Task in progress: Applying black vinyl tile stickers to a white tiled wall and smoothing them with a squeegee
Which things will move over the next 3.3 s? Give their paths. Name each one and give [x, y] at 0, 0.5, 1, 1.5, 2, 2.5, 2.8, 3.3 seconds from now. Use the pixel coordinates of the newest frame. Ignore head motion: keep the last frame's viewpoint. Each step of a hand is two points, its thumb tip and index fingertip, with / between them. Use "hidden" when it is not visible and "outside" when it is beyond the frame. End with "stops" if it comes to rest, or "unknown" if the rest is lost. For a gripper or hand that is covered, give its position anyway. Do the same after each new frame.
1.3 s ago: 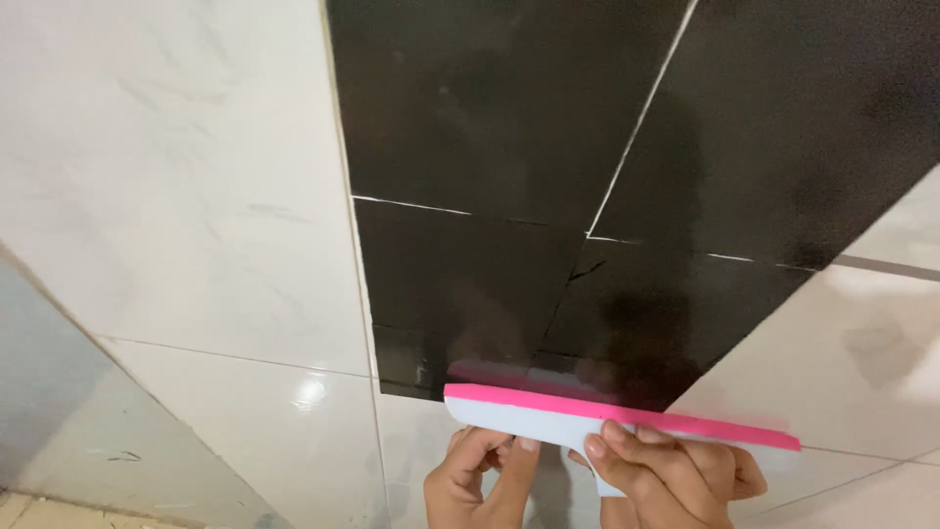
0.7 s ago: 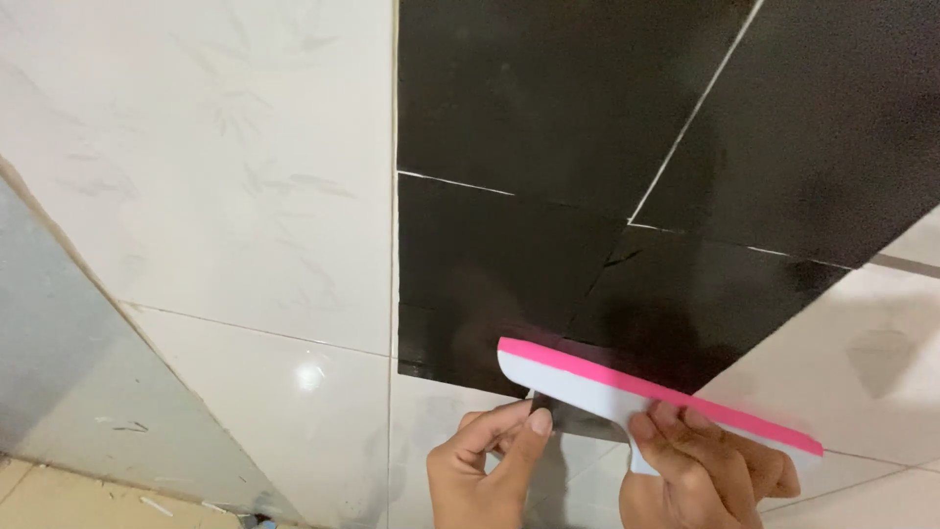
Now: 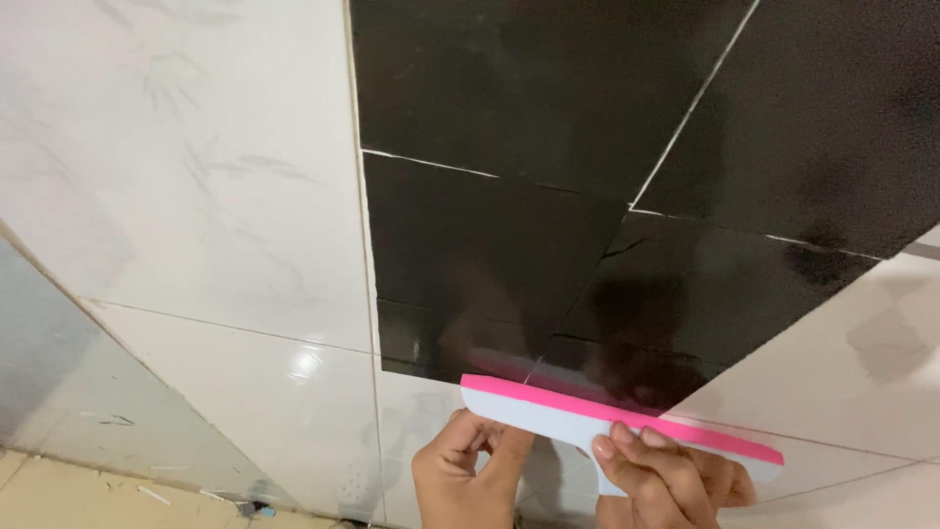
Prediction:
pink and white squeegee: [617, 432] [618, 438] [615, 459] [654, 480] [582, 412] [568, 466] [611, 446] [573, 407]
left hand: [533, 417]/[521, 450] [517, 437]/[531, 446] [520, 459]/[542, 479] [529, 412]/[552, 492] [481, 373]/[525, 459] [474, 423]/[505, 499] [469, 402]/[515, 472] [468, 363]/[511, 452]
right hand: [646, 454]/[600, 444] [619, 440]/[596, 456] [635, 487]/[594, 479] [627, 480]/[603, 492] [563, 414]/[551, 424] [555, 479]/[541, 480] [562, 484]/[572, 457] [556, 413]/[537, 407]

